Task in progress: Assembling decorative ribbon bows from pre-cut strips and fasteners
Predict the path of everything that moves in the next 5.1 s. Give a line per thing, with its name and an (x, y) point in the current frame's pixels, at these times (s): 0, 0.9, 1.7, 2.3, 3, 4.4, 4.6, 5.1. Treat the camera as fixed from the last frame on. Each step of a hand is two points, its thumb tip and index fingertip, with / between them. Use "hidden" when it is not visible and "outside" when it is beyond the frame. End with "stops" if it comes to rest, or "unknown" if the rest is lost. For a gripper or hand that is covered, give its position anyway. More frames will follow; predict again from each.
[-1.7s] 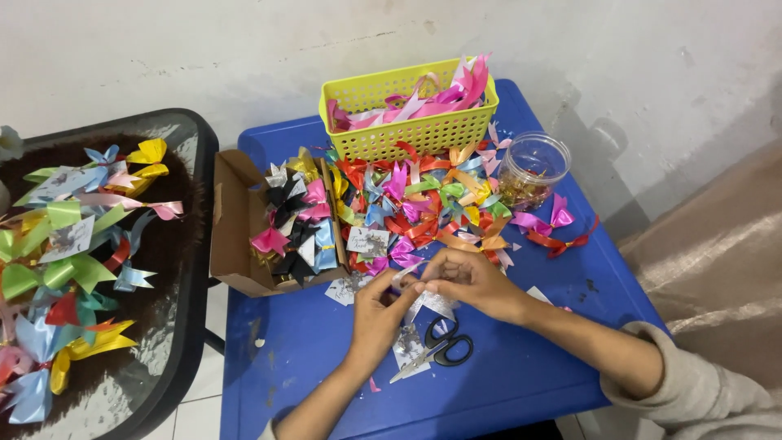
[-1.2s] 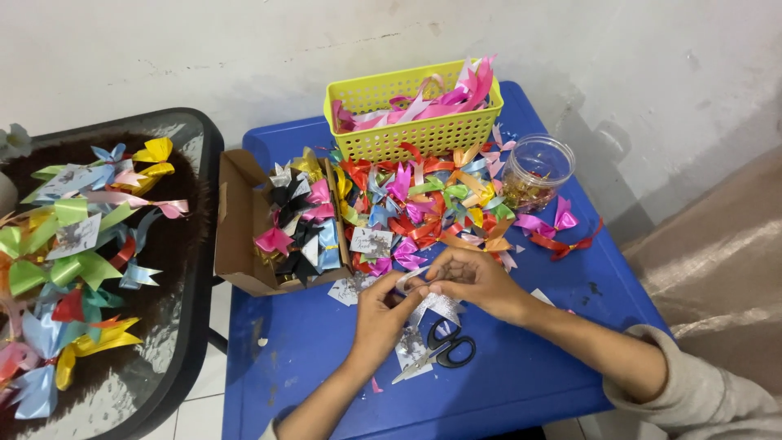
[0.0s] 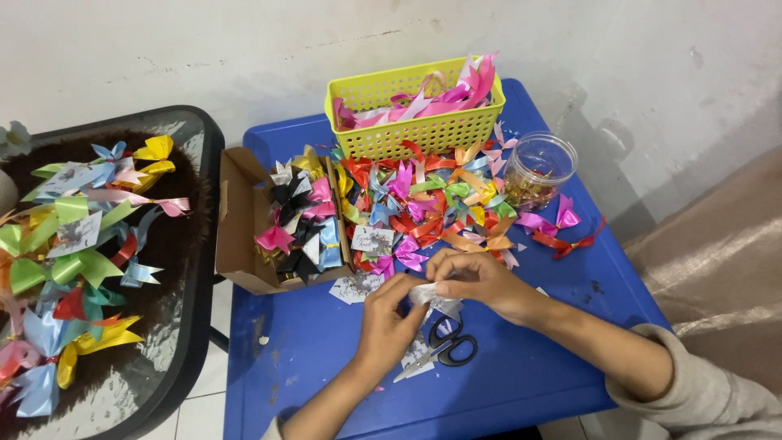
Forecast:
silver-white ribbon bow: (434, 298) (437, 305) (441, 306) (439, 304) (436, 285) (441, 297) (443, 298) (434, 281)
left hand: (427, 302)/(432, 291) (428, 304)/(436, 291) (430, 300)/(430, 290) (427, 299)/(427, 292) (419, 286)/(417, 279) (433, 299)/(429, 293) (432, 299)/(429, 293) (419, 284)/(417, 282)
right hand: (438, 290)/(441, 294) (437, 297)/(440, 287) (433, 292)/(431, 275) (437, 289)/(427, 258) (429, 307)/(419, 241) (437, 281)/(434, 279) (436, 282)/(433, 280) (431, 301)/(425, 272)

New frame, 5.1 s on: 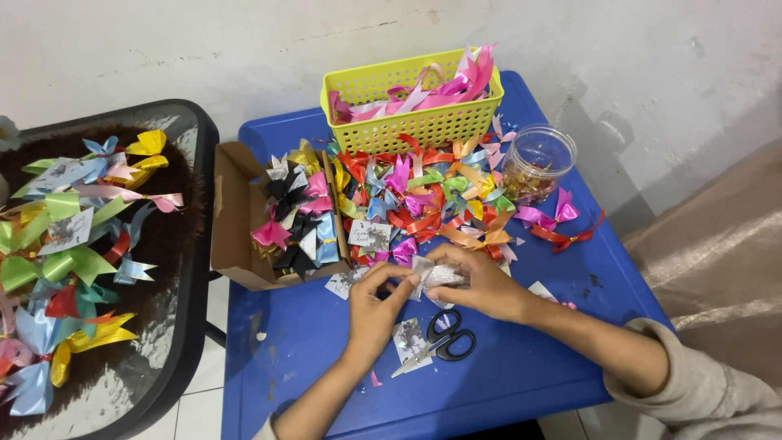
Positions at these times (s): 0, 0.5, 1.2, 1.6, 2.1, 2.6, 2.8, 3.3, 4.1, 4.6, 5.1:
right hand: (429, 298)/(424, 268) (427, 299)/(419, 256) (434, 280)/(430, 279) (454, 233)/(447, 247) (446, 243)/(440, 247) (528, 135)/(522, 133) (534, 137)/(527, 135) (514, 182)/(514, 180) (525, 168)/(520, 165) (542, 177)/(538, 176) (539, 159)/(535, 164)

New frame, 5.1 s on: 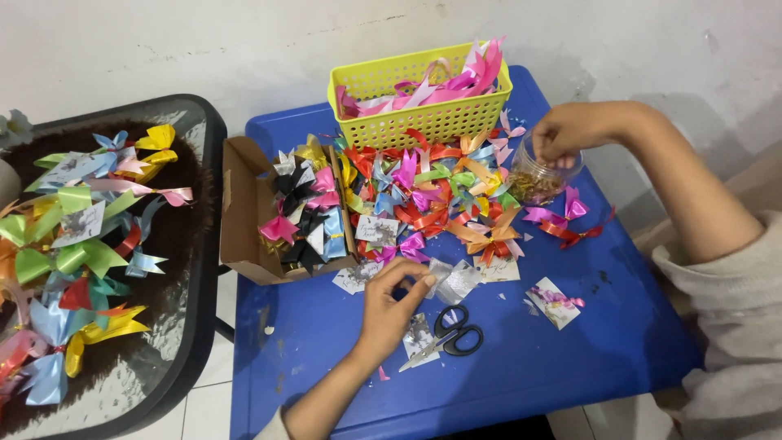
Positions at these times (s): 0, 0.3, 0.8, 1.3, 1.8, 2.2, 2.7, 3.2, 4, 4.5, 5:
silver-white ribbon bow: (450, 280) (453, 281) (455, 284) (455, 292) (463, 300) (460, 296) (463, 308) (456, 294) (469, 316) (463, 310) (458, 297)
gold twist tie: hidden (548, 133) (482, 197) (449, 277) (455, 266) (454, 261) (490, 211) (464, 260) (480, 275) (490, 236) (448, 282)
left hand: (434, 280)/(433, 277) (438, 285)/(438, 278) (440, 284)/(438, 280) (445, 290)/(446, 290) (450, 299)/(448, 298) (446, 295)/(446, 294) (453, 311)/(452, 306) (441, 295)/(442, 289) (450, 317)/(457, 314) (446, 309)/(448, 307) (446, 297)/(444, 296)
right hand: (552, 157)/(547, 162) (561, 129)/(553, 135) (488, 204)/(482, 198) (450, 267)/(450, 267) (462, 256)/(463, 257) (444, 280)/(444, 280) (480, 225)/(474, 224) (455, 274)/(452, 272) (478, 291)/(475, 290) (496, 238)/(495, 235) (449, 284)/(445, 281)

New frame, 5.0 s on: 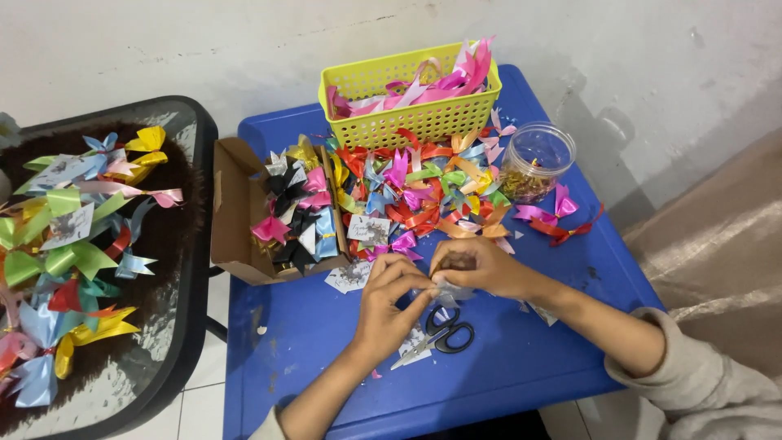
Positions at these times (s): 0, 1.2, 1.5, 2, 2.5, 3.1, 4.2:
silver-white ribbon bow: (448, 291) (452, 295) (456, 300) (455, 294) (449, 290) (454, 295) (459, 304)
gold twist tie: (439, 276) (443, 282) (447, 279) (448, 267) (437, 272) (444, 272) (449, 288)
left hand: (437, 291)/(435, 290) (440, 294)/(439, 292) (440, 297)/(441, 296) (440, 291)/(438, 290) (436, 289)/(434, 288) (437, 292)/(438, 293) (446, 303)/(445, 303)
right hand: (439, 279)/(436, 276) (442, 284)/(447, 282) (450, 279)/(457, 277) (463, 257)/(466, 255) (441, 271)/(435, 262) (458, 268)/(446, 249) (451, 283)/(459, 284)

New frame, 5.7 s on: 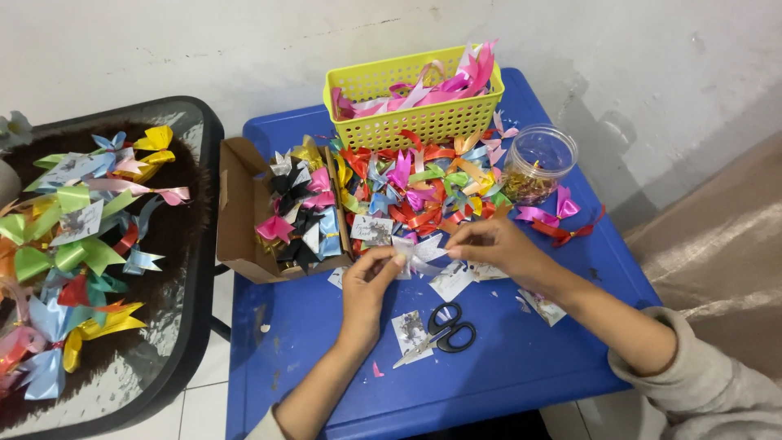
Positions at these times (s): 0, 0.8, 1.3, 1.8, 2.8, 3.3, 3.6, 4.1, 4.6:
silver-white ribbon bow: (418, 253) (414, 256) (421, 257) (421, 261) (429, 261) (426, 264) (430, 264) (434, 265) (426, 264)
gold twist tie: (437, 252) (426, 272) (429, 276) (423, 280) (419, 266) (423, 263) (419, 264) (425, 268) hidden
left hand: (405, 259)/(406, 253) (404, 259)/(403, 252) (411, 260)/(409, 254) (411, 261)/(410, 255) (417, 265)/(414, 256) (419, 267)/(415, 262) (418, 267)/(417, 259) (427, 273)/(424, 262) (417, 268)/(416, 260)
right hand: (450, 253)/(449, 257) (440, 282)/(435, 277) (437, 279)/(433, 276) (433, 282)/(428, 278) (435, 276)/(431, 260) (432, 276)/(428, 269) stops

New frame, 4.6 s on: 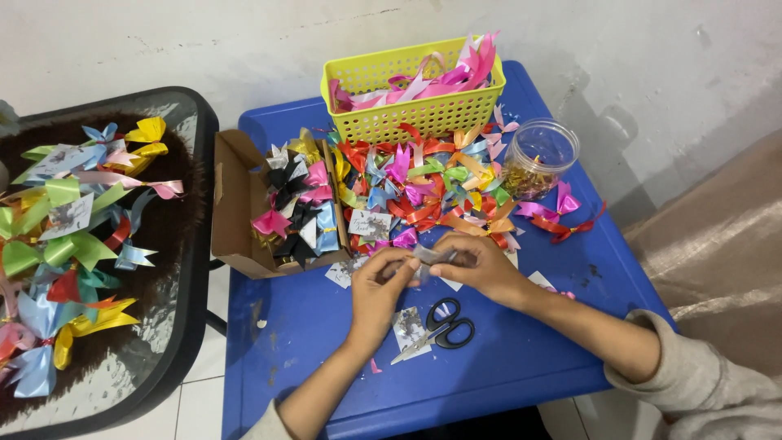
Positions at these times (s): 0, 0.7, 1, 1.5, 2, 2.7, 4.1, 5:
silver-white ribbon bow: (426, 260) (423, 259) (424, 260) (423, 262) (430, 263) (436, 266) (437, 266) (434, 274)

